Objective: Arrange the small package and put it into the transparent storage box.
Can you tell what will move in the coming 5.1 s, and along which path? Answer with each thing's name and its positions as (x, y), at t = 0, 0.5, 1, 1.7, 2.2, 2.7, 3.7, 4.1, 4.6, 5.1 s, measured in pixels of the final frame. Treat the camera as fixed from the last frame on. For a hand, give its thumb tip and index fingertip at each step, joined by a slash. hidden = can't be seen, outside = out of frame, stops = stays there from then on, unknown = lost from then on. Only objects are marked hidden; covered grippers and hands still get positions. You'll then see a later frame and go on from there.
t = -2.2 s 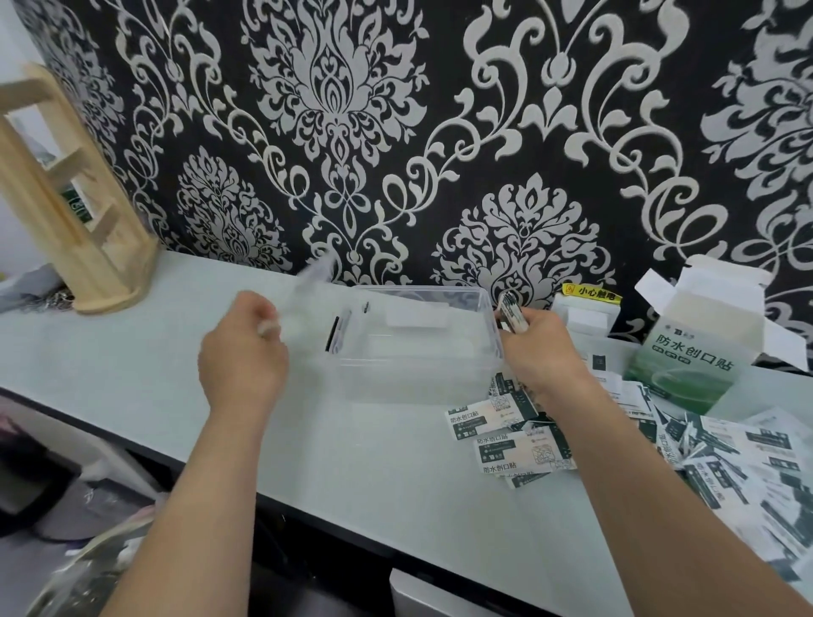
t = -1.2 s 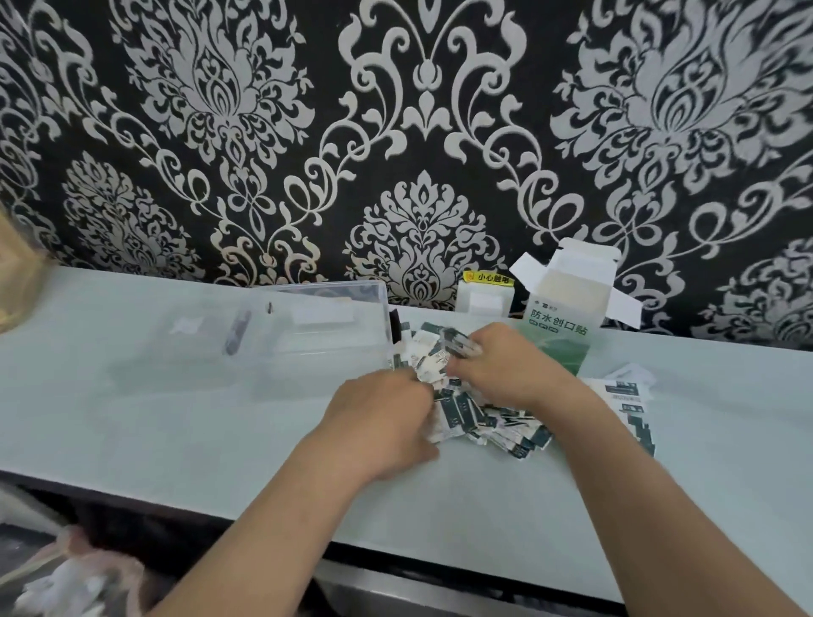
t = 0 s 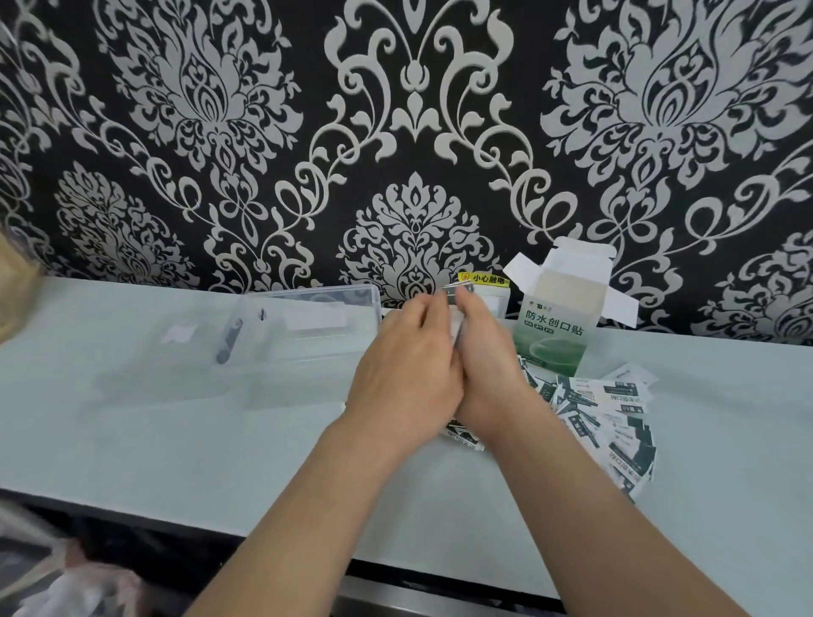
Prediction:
transparent storage box: (305, 343) (305, 343) (305, 343) (305, 343) (305, 343) (305, 343) (290, 351) (291, 361) (288, 363) (292, 349)
stack of bandage packets: (455, 312) (452, 368) (443, 351) (411, 353) (367, 338) (365, 346) (268, 328) (255, 354) (252, 355) (258, 357)
left hand: (453, 333)/(451, 290) (476, 416)/(490, 288) (477, 401)/(472, 302) (392, 328)/(405, 321) (363, 308)/(380, 307) (415, 388)/(400, 269) (276, 350)/(259, 329) (217, 344)/(241, 319) (220, 347)/(223, 304) (269, 342)/(306, 348)
right hand: (445, 291)/(415, 307) (419, 336)/(408, 346) (418, 348)/(409, 347) (395, 306)/(376, 329) (346, 366)/(387, 370) (340, 332)/(353, 349) (274, 336)/(291, 333) (274, 362)/(281, 361) (267, 363)/(278, 347) (305, 292)/(300, 311)

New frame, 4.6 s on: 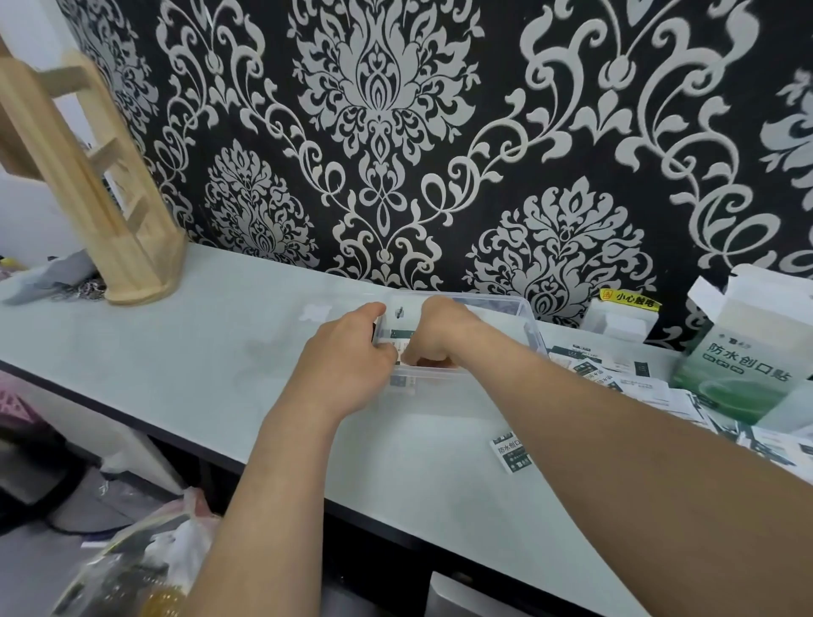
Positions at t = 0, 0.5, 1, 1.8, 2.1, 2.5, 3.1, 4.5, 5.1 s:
transparent storage box: (451, 363) (508, 358) stops
stack of bandage packets: hidden hidden (644, 405) (649, 396) (647, 384) (666, 363) (660, 363) (629, 387) (625, 390)
single bandage packet: hidden hidden hidden hidden hidden hidden hidden (660, 554) (576, 337)
left hand: (383, 335)/(383, 292) (472, 342)/(507, 354) (598, 440)/(609, 392) (610, 377)/(617, 375) (581, 340)/(607, 342) (607, 337)/(639, 340) (606, 329)/(623, 317) (628, 527)/(647, 532) (581, 342)/(597, 330)
right hand: (408, 357)/(425, 342) (485, 292)/(478, 311) (639, 436)/(626, 375) (679, 394)/(652, 396) (688, 385)/(669, 386) (695, 366)/(688, 362) (682, 328)/(636, 353) (645, 391)/(609, 369) (639, 384)/(607, 370)

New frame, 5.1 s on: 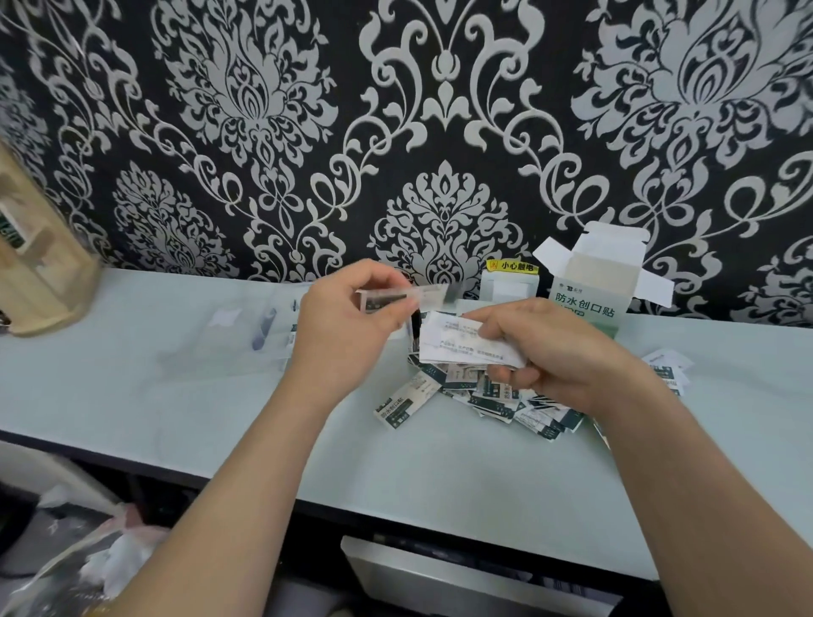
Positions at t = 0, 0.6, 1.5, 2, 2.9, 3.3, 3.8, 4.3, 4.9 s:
stack of bandage packets: (467, 341) (457, 339) (495, 322) (510, 307) (464, 329) (448, 325) (401, 303) (363, 312) (310, 294)
single bandage packet: (409, 398) (409, 398) (409, 398) (432, 354) hidden hidden hidden hidden hidden
left hand: (413, 304)/(415, 290) (456, 336)/(465, 333) (414, 352)/(412, 364) (404, 346)/(404, 350) (494, 388)/(499, 286) (485, 359)/(453, 285) (418, 307)/(411, 245) (361, 285)/(368, 274) (290, 245)/(310, 254)
right hand: (478, 334)/(451, 327) (452, 324)/(441, 326) (482, 319)/(480, 319) (491, 304)/(480, 307) (443, 346)/(428, 352) (432, 314)/(426, 336) (412, 301)/(399, 319) (360, 312)/(347, 334) (312, 329)/(324, 324)

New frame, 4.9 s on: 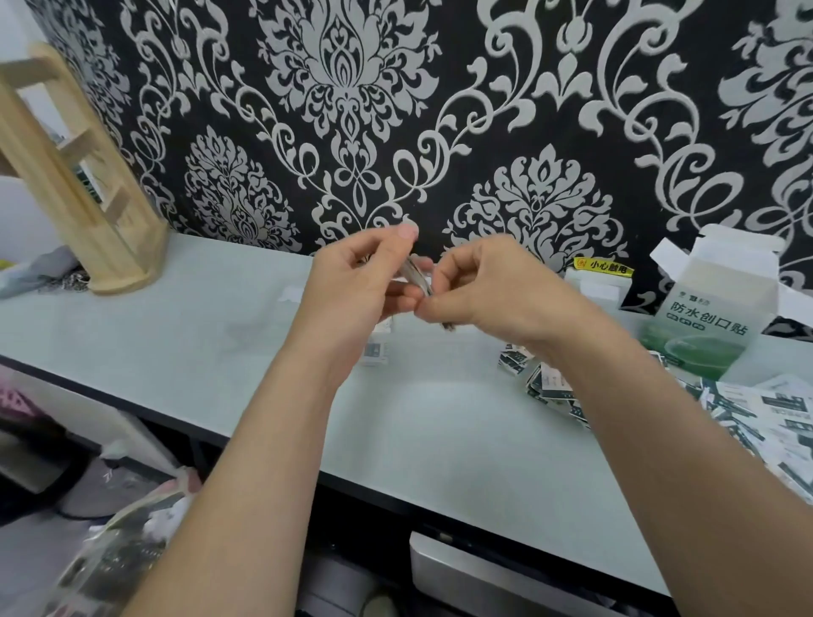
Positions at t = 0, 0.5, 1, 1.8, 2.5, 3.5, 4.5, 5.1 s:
transparent storage box: (413, 341) (425, 334) (433, 343) (446, 328) stops
stack of bandage packets: (419, 280) (420, 325) (403, 342) (413, 336) stops
stack of bandage packets: hidden hidden hidden (625, 369) (657, 367) (669, 315) (688, 322) (621, 309)
left hand: (407, 225)/(424, 237) (365, 322)/(382, 330) (377, 320)/(386, 334) (569, 413)/(594, 368) (598, 351)/(619, 345) (662, 310)/(638, 293) (662, 372)/(689, 257) (574, 305)/(596, 278)
right hand: (420, 319)/(435, 314) (418, 339)/(437, 328) (421, 333)/(425, 331) (622, 386)/(592, 344) (652, 366)/(634, 354) (642, 378)/(616, 339) (605, 360)/(622, 355) (619, 297)/(601, 295)

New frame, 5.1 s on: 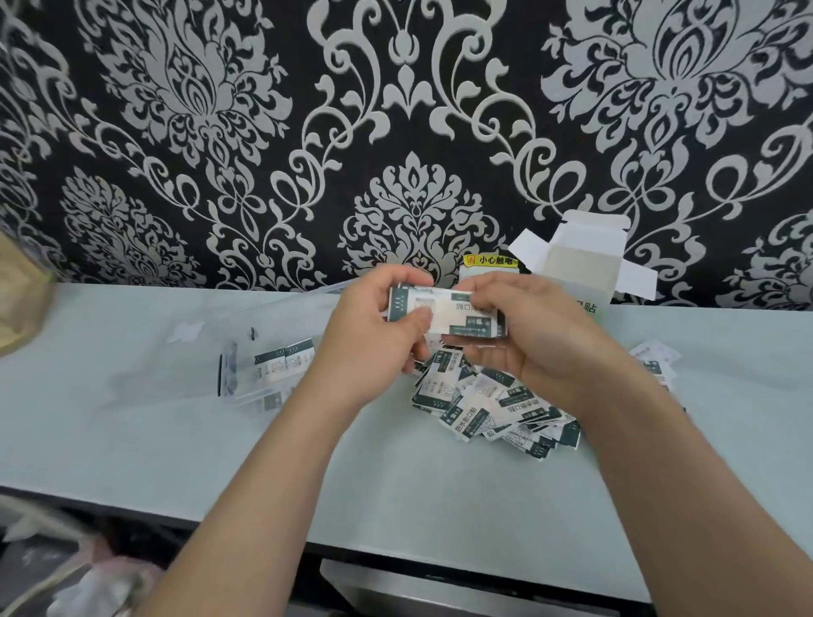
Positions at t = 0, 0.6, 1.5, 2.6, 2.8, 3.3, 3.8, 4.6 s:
transparent storage box: (290, 350) (290, 350) (290, 350) (311, 354) (312, 357) (303, 348) stops
stack of bandage packets: (445, 312) (403, 296) (393, 308) (317, 341) (311, 352) (326, 351) stops
stack of bandage packets: hidden hidden hidden hidden hidden hidden (504, 382) (498, 334)
left hand: (425, 310)/(437, 282) (406, 265)/(403, 263) (434, 355)/(400, 244) (289, 357)/(318, 361) (290, 356)/(317, 365) (297, 303)/(336, 305) (479, 431)/(486, 393) (455, 337)/(482, 348)
right hand: (463, 297)/(446, 297) (412, 302)/(415, 299) (394, 321)/(397, 325) (329, 359)/(341, 338) (331, 363)/(338, 345) (378, 269)/(371, 269) (508, 409)/(481, 351) (537, 270)/(522, 308)

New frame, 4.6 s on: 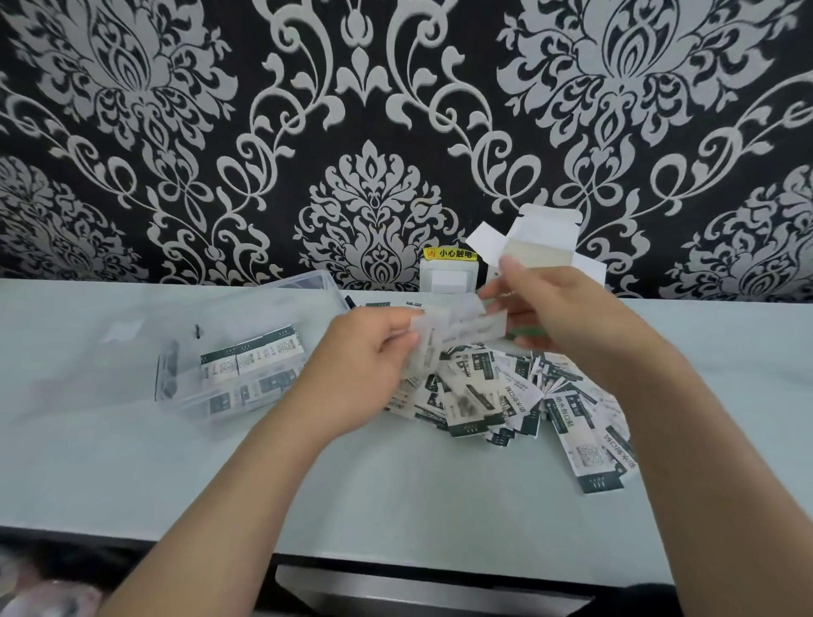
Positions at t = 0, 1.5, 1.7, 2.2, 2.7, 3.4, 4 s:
stack of bandage packets: (455, 327) (445, 281) (436, 298) (444, 316) (431, 297) (397, 297) (304, 289)
left hand: (412, 331)/(439, 342) (444, 327)/(443, 297) (423, 301)/(395, 212) (432, 316)/(458, 285) (438, 312)/(437, 251) (368, 249)/(390, 279) (284, 266)/(289, 261)
right hand: (493, 263)/(478, 301) (425, 296)/(408, 301) (423, 330)/(422, 342) (432, 345)/(422, 326) (445, 302)/(417, 308) (426, 295)/(410, 308) (323, 294)/(324, 282)

